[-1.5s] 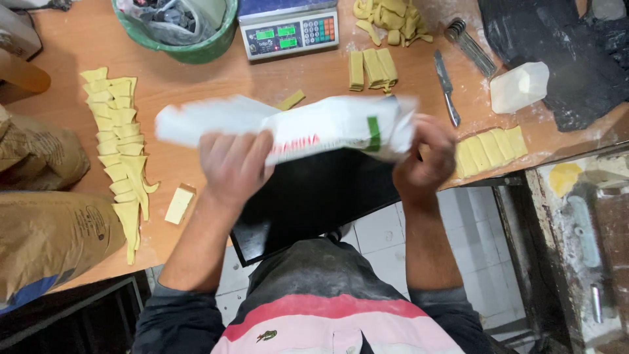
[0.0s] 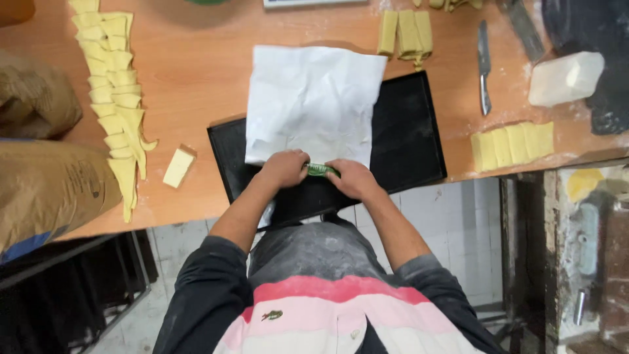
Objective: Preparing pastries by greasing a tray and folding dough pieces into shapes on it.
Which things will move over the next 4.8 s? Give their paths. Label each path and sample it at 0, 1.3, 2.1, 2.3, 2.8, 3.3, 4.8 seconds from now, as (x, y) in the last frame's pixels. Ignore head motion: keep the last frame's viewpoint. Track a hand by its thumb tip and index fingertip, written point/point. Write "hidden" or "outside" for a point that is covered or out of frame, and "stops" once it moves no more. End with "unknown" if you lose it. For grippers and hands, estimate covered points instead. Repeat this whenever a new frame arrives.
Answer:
white plastic wrapper with red and green print: (313, 110) (295, 103) (332, 143) (335, 147) (339, 139) (336, 156) hidden
left hand: (305, 171)/(305, 167) (308, 160)/(302, 139) (327, 177)/(334, 162) (333, 168)/(334, 160) (333, 165)/(340, 144) (343, 170)/(343, 141) (444, 138)/(440, 117)
right hand: (326, 181)/(327, 168) (324, 154)/(316, 141) (351, 182)/(347, 159) (357, 176)/(353, 158) (355, 167)/(355, 145) (363, 159)/(364, 150) outside

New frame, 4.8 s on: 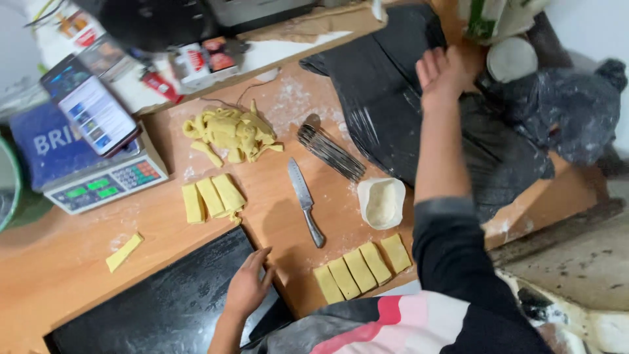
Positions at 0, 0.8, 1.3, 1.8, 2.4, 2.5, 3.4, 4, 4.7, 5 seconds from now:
clear plastic bag with red print: hidden outside outside outside outside (4, 332) outside outside outside outside
left hand: (274, 268)/(268, 248) outside/(170, 350) (135, 352)/(119, 340) (140, 340)/(120, 330) (99, 344)/(88, 330) outside/(33, 333) outside outside outside outside
right hand: (454, 47)/(446, 48) (230, 286)/(227, 276) (32, 245)/(35, 238) outside (8, 259)/(9, 251) (77, 296)/(78, 288) outside outside outside outside

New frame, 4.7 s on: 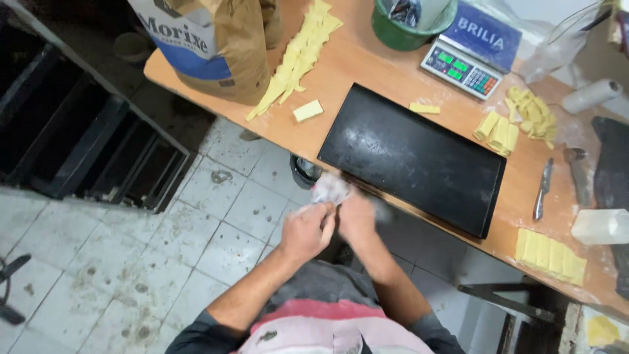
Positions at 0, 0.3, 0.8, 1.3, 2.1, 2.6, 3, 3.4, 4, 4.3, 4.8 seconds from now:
black baking tray: (413, 159) (413, 159) (413, 159) (413, 159) (413, 159) (413, 159) (413, 159) (420, 171) (414, 163) stops
clear plastic bag with red print: (330, 191) (308, 209) (299, 210) (293, 180) (331, 105) (307, 110) (330, 94) (442, 167) (414, 161) (497, 160) (429, 126)
block of butter: (308, 111) (308, 111) (308, 111) (308, 111) (308, 111) (297, 105) (319, 90) (448, 165) (406, 151) (488, 154) (431, 123)
left hand: (332, 213)/(328, 206) (316, 233)/(313, 221) (318, 238)/(317, 234) (302, 208)/(302, 206) (292, 193)/(288, 192) (278, 186)/(276, 185) (263, 192)/(262, 191) (357, 145)/(348, 125) (343, 137)/(336, 117) (341, 141)/(333, 121) (342, 137)/(337, 116)
right hand: (334, 201)/(338, 200) (315, 201)/(304, 199) (295, 199)/(292, 194) (296, 183)/(296, 184) (317, 116)/(319, 103) (297, 110)/(297, 106) (323, 93)/(324, 98) (438, 166)/(430, 170) (403, 161)/(402, 159) (483, 158)/(482, 163) (425, 124)/(422, 132)

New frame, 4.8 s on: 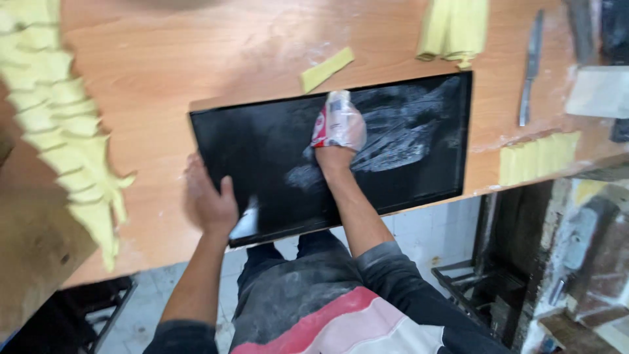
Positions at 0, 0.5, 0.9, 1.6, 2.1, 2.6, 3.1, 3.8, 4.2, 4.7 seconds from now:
black baking tray: (336, 155) (315, 168) (329, 167) (343, 157) (342, 151) (347, 160) (328, 165) (322, 164) (322, 157) (329, 162)
clear plastic bag with red print: (338, 126) (253, 176) (358, 212) (424, 104) (420, 168) (394, 160) (289, 134) (258, 220) (406, 183) (301, 204)
block of butter: (338, 101) (215, 169) (349, 195) (399, 166) (429, 149) (396, 138) (258, 119) (235, 230) (382, 190) (277, 201)
left hand: (228, 179)/(195, 158) (206, 183)/(175, 157) (208, 181)/(187, 161) (219, 195)/(192, 181) (223, 191)/(193, 176) (225, 187)/(200, 169) (217, 184)/(191, 164) (205, 191)/(185, 164) (206, 186)/(182, 167) (201, 194)/(177, 175)
right hand: (330, 101)/(332, 114) (219, 197)/(206, 180) (348, 217)/(353, 204) (428, 112)/(435, 106) (420, 176)/(429, 168) (396, 171)/(406, 161) (261, 155)/(259, 150) (247, 247)/(229, 244) (403, 199)/(388, 198) (308, 210)/(298, 204)

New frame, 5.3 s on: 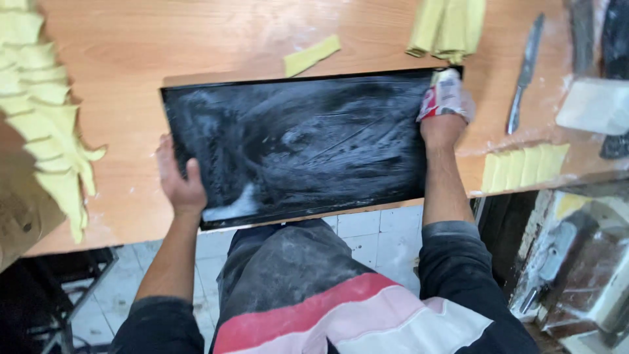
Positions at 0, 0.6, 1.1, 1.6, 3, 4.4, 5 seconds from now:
black baking tray: (314, 146) (314, 142) (292, 151) (295, 133) (337, 138) stops
clear plastic bag with red print: (445, 100) (217, 134) (432, 162) (492, 84) stops
block of butter: (445, 79) (189, 116) (427, 145) (493, 62) stops
stack of dough strips: (493, 172) (493, 172) (493, 172) (521, 179) (407, 130) (404, 135) (404, 135)
single dough strip: hidden hidden hidden hidden hidden (348, 175) (251, 190)
left hand: (191, 158)/(166, 138) (194, 153)/(175, 130) (193, 187)/(165, 168) (203, 158)/(174, 148) (281, 225)/(262, 209) (332, 191)/(335, 172) (247, 196)/(245, 187)
right hand: (435, 84)/(439, 85) (200, 142)/(187, 121) (437, 159)/(431, 154) (527, 165)/(530, 151) (408, 127)/(420, 96) (348, 170)/(339, 153) (264, 186)/(265, 172)

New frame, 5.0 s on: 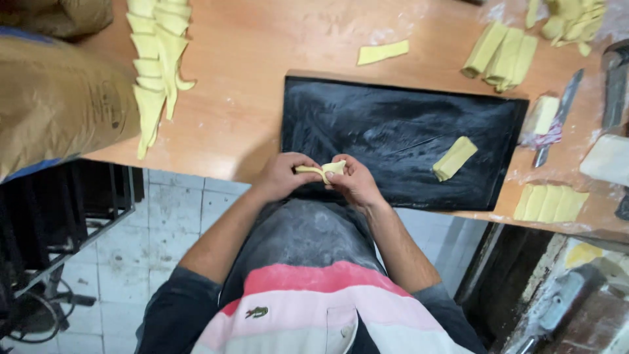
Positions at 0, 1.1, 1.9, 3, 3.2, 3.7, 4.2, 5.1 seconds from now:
stack of dough strips: (454, 159) (454, 159) (454, 159) (454, 167) (461, 169) (458, 172) (460, 177) (460, 178)
single dough strip: (324, 171) (312, 91) (316, 106) stops
left hand: (317, 177)/(314, 170) (300, 103)/(298, 97) (306, 118)/(306, 103) (397, 207)/(403, 196) (405, 207)/(411, 195) (456, 165)/(450, 161) (455, 174)/(448, 169) (455, 174)/(447, 172)
right hand: (330, 173)/(332, 162) (329, 97)/(342, 89) (347, 117)/(344, 106) (460, 158)/(469, 149) (465, 162)/(472, 160) (466, 155)/(465, 154) (467, 174)/(465, 161) (467, 174)/(464, 166)

